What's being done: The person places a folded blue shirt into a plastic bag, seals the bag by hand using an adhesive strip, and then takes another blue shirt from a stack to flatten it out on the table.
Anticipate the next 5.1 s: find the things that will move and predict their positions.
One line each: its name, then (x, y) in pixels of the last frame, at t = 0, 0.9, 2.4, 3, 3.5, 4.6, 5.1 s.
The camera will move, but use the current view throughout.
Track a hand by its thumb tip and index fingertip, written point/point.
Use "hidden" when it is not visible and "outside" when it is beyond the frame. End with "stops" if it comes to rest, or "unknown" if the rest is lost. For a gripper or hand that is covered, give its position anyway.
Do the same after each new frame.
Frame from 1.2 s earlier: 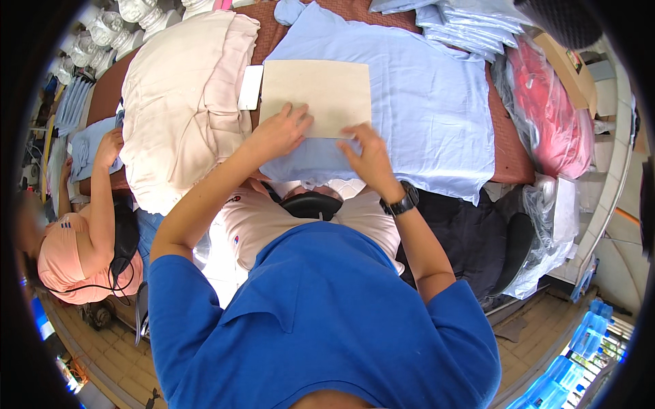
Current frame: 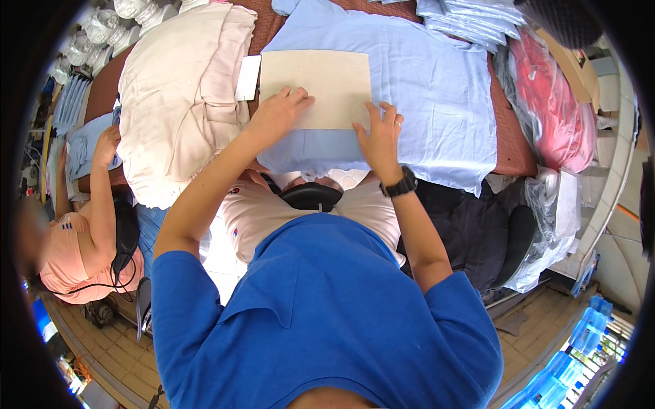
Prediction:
light blue long-sleeved shirt: (397, 94) (389, 104) (393, 86) (394, 88) (393, 86) (369, 78) (380, 79)
left hand: (294, 119)/(314, 102) (294, 114)/(294, 96) (287, 97)/(287, 85) (284, 96)/(288, 83) (282, 97)/(283, 86) (284, 87)/(286, 84) (280, 89)/(290, 82)
right hand: (360, 122)/(369, 103) (316, 175)/(322, 169) (450, 179)/(463, 171) (487, 122)/(491, 127) (490, 125)/(506, 122) (457, 54)/(452, 44) (456, 119)/(452, 104)

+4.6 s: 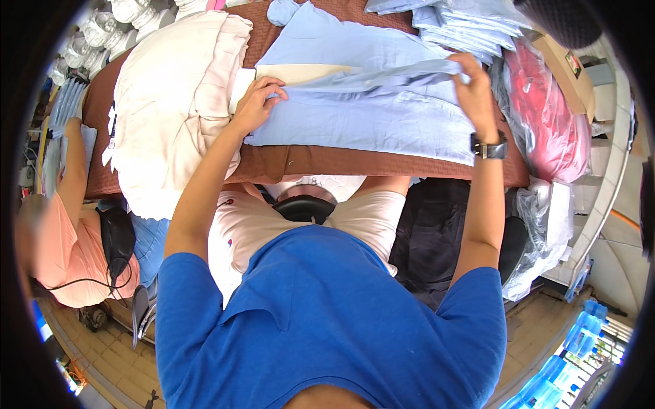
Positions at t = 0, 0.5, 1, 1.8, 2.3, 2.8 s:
light blue long-sleeved shirt: (363, 94) (374, 94) (375, 93) (356, 95) (366, 112) (367, 112)
left hand: (279, 100)/(280, 97) (275, 102)/(285, 94) (274, 102)/(279, 98) (291, 102)/(293, 81) (289, 101)/(281, 63) (270, 101)/(282, 78)
right hand: (453, 70)/(447, 60) (449, 133)/(445, 118) (439, 134)/(438, 123) (313, 27)/(337, 11) (324, 69)/(324, 49) (451, 67)/(446, 62)

